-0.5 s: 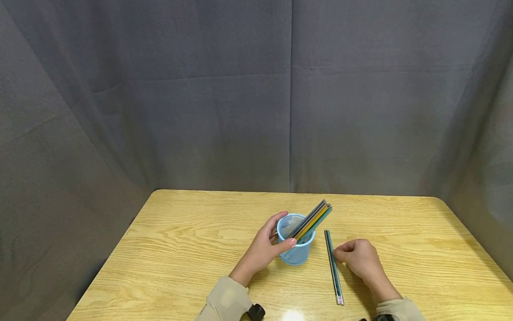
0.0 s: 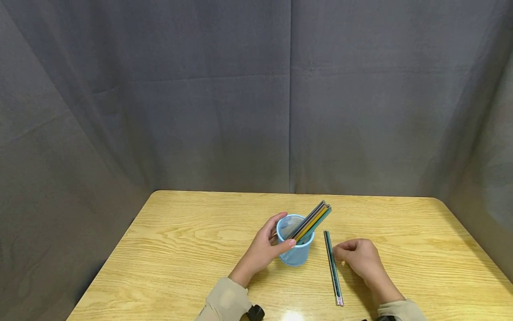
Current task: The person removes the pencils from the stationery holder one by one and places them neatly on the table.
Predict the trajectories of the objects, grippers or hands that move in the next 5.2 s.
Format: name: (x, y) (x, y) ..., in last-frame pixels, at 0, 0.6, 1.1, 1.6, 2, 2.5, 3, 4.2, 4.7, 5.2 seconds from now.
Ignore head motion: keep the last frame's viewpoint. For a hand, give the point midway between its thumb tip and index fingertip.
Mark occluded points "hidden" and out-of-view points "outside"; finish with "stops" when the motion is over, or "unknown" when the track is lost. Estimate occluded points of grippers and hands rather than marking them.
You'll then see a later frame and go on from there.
right hand: (330, 245) (331, 238) (330, 232) (331, 227) (330, 224) (327, 222) (322, 223) (313, 224) stops

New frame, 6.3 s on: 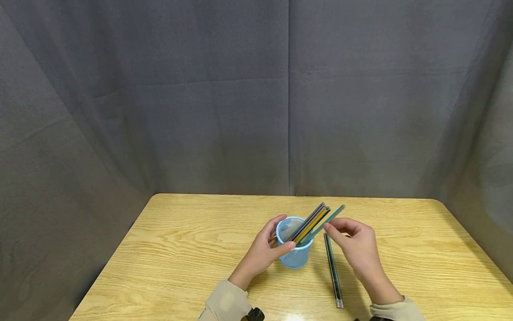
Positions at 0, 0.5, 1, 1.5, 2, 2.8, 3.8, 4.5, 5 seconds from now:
teal pencil: (322, 226) (327, 225) (332, 222) (340, 219) (347, 222) (347, 236) (347, 248) (346, 255) (344, 259)
right hand: (322, 220) (328, 218) (333, 216) (341, 214) (346, 216) (344, 221) (342, 227) (339, 232) (337, 235)

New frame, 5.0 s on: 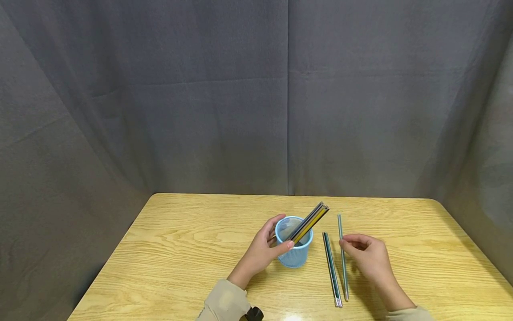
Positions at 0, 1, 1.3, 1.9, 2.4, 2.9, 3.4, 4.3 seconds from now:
teal pencil: (343, 258) (340, 263) (340, 265) (338, 269) stops
right hand: (336, 235) (332, 241) (332, 242) (331, 247) (330, 248) (330, 248) (331, 247) (331, 237)

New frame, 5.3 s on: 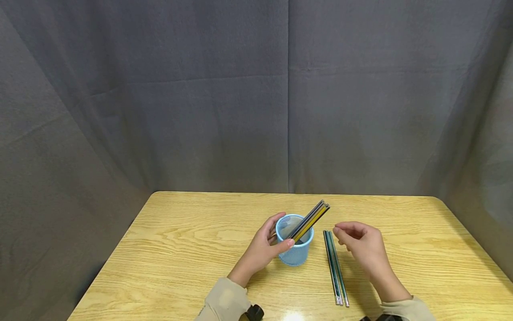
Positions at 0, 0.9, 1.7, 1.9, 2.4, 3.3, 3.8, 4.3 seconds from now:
right hand: (331, 223) (321, 222) (313, 222) (311, 222) (309, 222) (310, 221) (316, 219) (320, 218)

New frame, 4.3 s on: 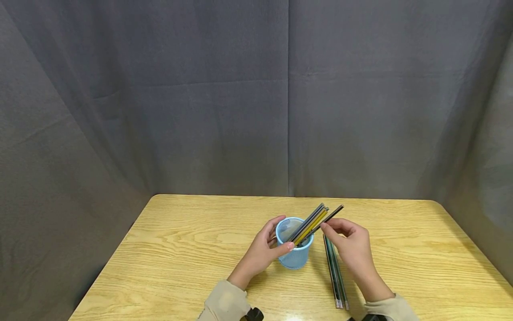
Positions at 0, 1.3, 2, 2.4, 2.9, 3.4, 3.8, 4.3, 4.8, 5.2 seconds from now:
black pencil: (321, 225) (331, 220) (338, 218) (344, 216) (352, 217) (355, 222) (355, 229) (354, 237) (352, 246) (352, 249)
right hand: (319, 221) (330, 215) (337, 214) (344, 214) (350, 212) (352, 216) (351, 218) (350, 222) (347, 228) (347, 231)

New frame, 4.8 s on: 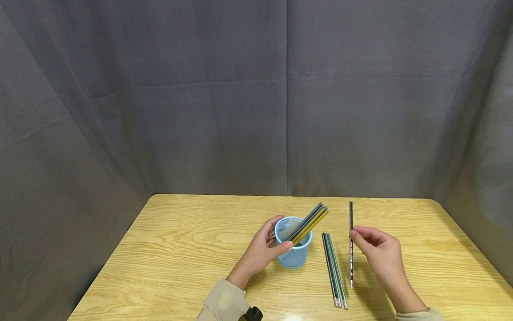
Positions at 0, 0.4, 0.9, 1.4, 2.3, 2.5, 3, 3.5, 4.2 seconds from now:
black pencil: (351, 244) (351, 248) (349, 256) (346, 260) (342, 265) (341, 266) (341, 269) stops
right hand: (346, 227) (346, 230) (342, 235) (339, 240) (335, 245) (334, 246) (334, 249) stops

